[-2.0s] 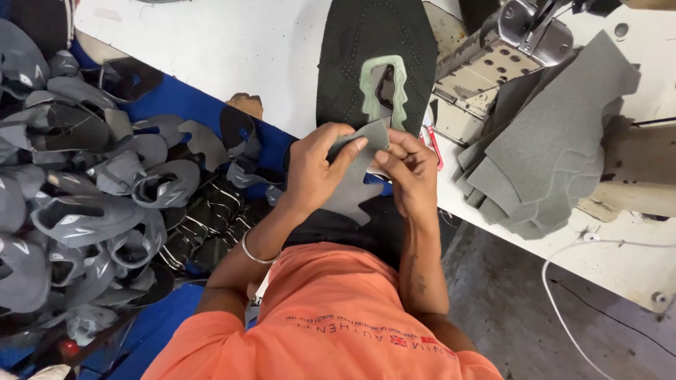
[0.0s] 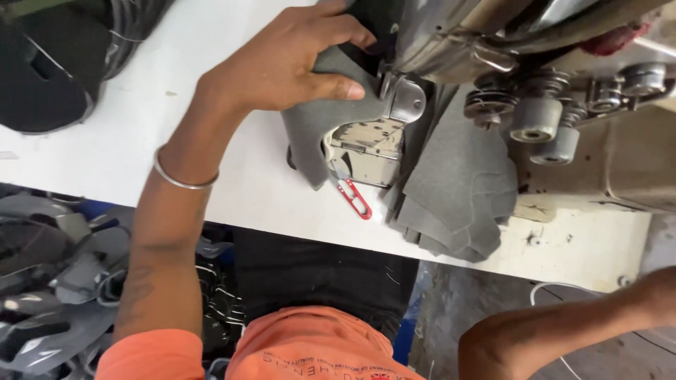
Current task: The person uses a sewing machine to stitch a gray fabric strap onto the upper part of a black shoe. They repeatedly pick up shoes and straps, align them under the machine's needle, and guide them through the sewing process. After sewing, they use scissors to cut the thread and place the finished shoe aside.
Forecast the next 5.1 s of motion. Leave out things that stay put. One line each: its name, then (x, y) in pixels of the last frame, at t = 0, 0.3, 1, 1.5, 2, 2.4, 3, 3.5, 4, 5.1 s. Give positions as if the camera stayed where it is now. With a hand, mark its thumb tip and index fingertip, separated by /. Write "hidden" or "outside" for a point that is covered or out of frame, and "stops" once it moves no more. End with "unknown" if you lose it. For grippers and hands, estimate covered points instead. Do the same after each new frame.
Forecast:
black shoe upper with green trim: (375, 21) (374, 16) (292, 81) (352, 53) (353, 138) (312, 45) (288, 147) (312, 160) (265, 91) (293, 155)
gray fabric strap piece: (322, 116) (323, 117) (347, 168) (320, 131) (337, 88) (322, 88) (305, 46) (322, 62) (316, 71) (306, 53)
left hand: (361, 97)/(366, 41) (363, 96)/(368, 42) (338, 120)/(337, 85) (347, 50)/outside (331, 150)/(351, 146) (322, 149)/(351, 128) (316, 119)/(344, 103) (350, 98)/(348, 85) (347, 127)/(357, 110) (328, 115)/(350, 97)

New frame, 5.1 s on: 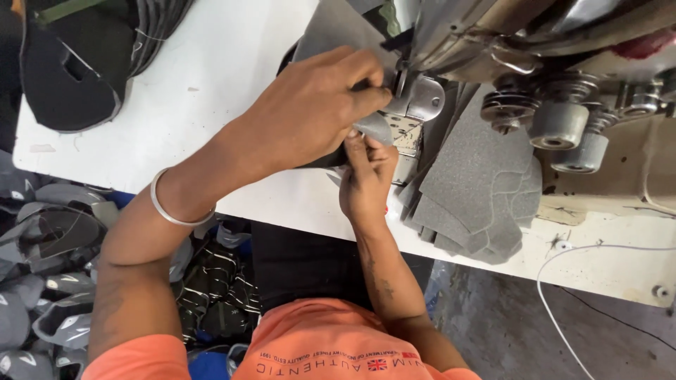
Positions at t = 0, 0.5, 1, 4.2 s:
black shoe upper with green trim: (322, 156) (307, 144) (316, 107) (388, 11)
gray fabric strap piece: (338, 47) (353, 116) (362, 91) (331, 22)
left hand: (360, 115)/(386, 97) (388, 180)/(391, 163) (393, 163)/(393, 136) (340, 86)/(315, 23)
right hand: (355, 132)/(341, 140) (394, 185)/(394, 183) (391, 157)/(395, 143) outside

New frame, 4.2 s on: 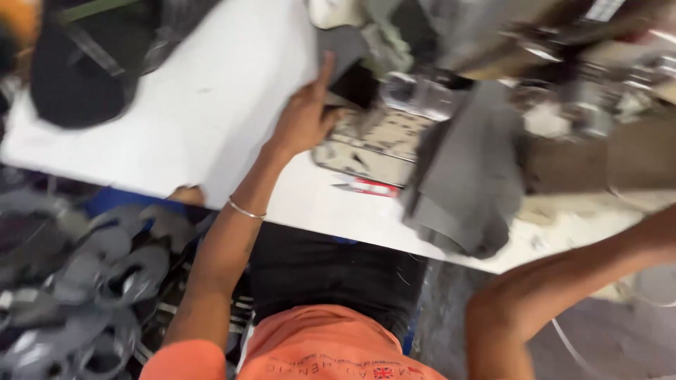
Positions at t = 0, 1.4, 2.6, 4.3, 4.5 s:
black shoe upper with green trim: (396, 47) (383, 80) stops
gray fabric strap piece: (343, 58) (372, 51) stops
black shoe upper with green trim: hidden (241, 122) (310, 156) (396, 63) (403, 69)
gray fabric strap piece: (475, 158) (422, 221) (294, 261) (342, 145) (346, 146)
left hand: (345, 111)/(330, 56) (257, 187)/(243, 159) (304, 222)/(294, 216) (381, 128)/(388, 88) (389, 123)/(400, 77)
right hand: (663, 154)/(631, 176) (449, 217)/(454, 214) (323, 226)/(321, 206) unknown

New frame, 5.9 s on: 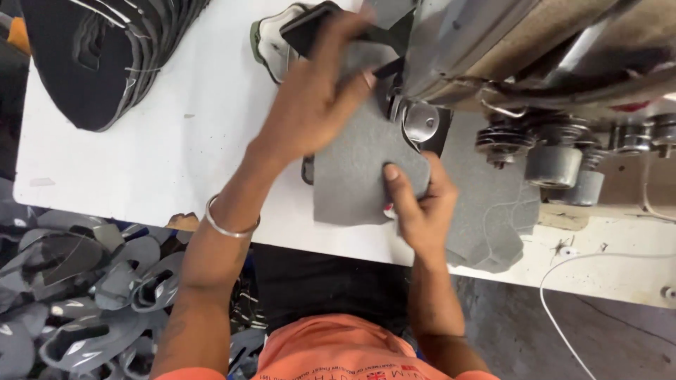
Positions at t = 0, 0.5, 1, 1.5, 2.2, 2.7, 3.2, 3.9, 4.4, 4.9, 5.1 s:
black shoe upper with green trim: (317, 32) (316, 113) (334, 92) (324, 102) (321, 36) (332, 219) (362, 201) (283, 127) (276, 121) (305, 172) (308, 167)
gray fabric strap piece: (359, 158) (359, 158) (365, 145) (363, 133) (353, 83) (352, 105) (391, 128) (350, 120) (344, 99) (345, 136) (346, 131)
right hand: (395, 169)/(397, 166) (389, 188)/(384, 176) (388, 231)/(380, 192) (355, 219)/(356, 195) (302, 145)/(300, 142) (354, 188)/(401, 155) (376, 181)/(409, 146) (362, 196)/(359, 188) (354, 175)/(361, 163) (393, 199)/(395, 198) (397, 189)/(398, 186)

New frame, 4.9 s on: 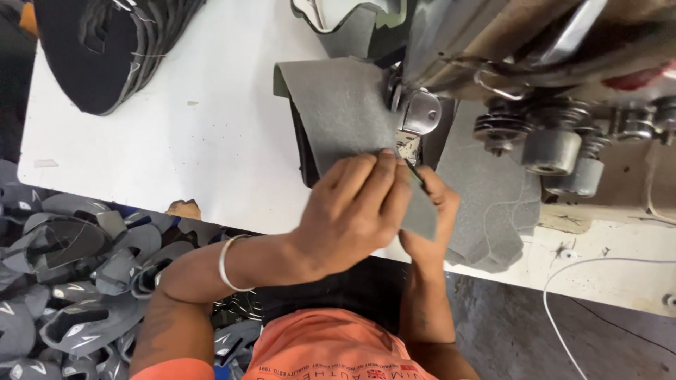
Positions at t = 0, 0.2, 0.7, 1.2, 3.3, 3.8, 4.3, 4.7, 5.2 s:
black shoe upper with green trim: (306, 153) (310, 147) (304, 111) (263, 94) (398, 157) (392, 32) outside stops
gray fabric strap piece: (349, 116) (350, 110) (369, 84) (365, 31) (387, 42) outside outside stops
gray fabric strap piece: (491, 195) (491, 195) (491, 195) (491, 195) (491, 195) (491, 195) (491, 195) (517, 180) (508, 190)
left hand: (390, 184)/(395, 159) (399, 180)/(402, 148) (383, 157)/(396, 136) (368, 115)/(382, 104) (411, 99)/(407, 29) unknown
right hand: (398, 184)/(399, 184) (401, 174)/(403, 171) (357, 170)/(365, 145) (332, 130)/(321, 137) unknown

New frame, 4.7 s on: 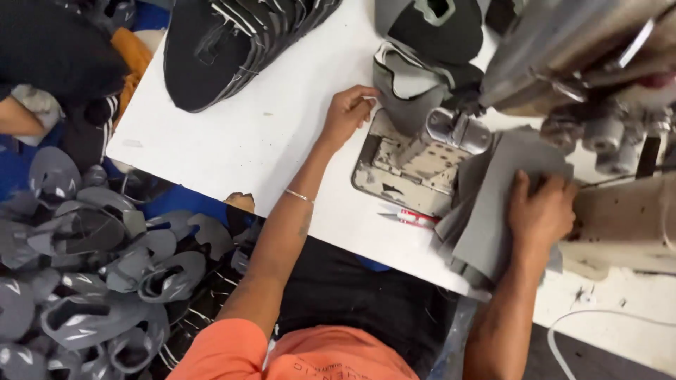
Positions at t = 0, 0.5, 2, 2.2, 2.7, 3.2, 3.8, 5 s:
black shoe upper with green trim: hidden hidden (76, 116) (200, 101) (349, 131) (352, 138) (354, 140) (441, 74)
gray fabric strap piece: (507, 201) (502, 201) (488, 195) (484, 200) (403, 244) (325, 205) (340, 209) (410, 140)
left hand: (369, 103)/(378, 96) outside (153, 73)/(149, 69) (215, 117)/(205, 120) (314, 185)/(334, 172) (302, 183)/(301, 179) (344, 199)/(338, 193) (426, 130)/(433, 98)
right hand: (522, 174)/(545, 182) (518, 180)/(533, 194) (520, 183)/(532, 189) (527, 184)/(538, 189) (426, 232)/(429, 226) (360, 205)/(361, 192) (358, 207)/(360, 192) unknown

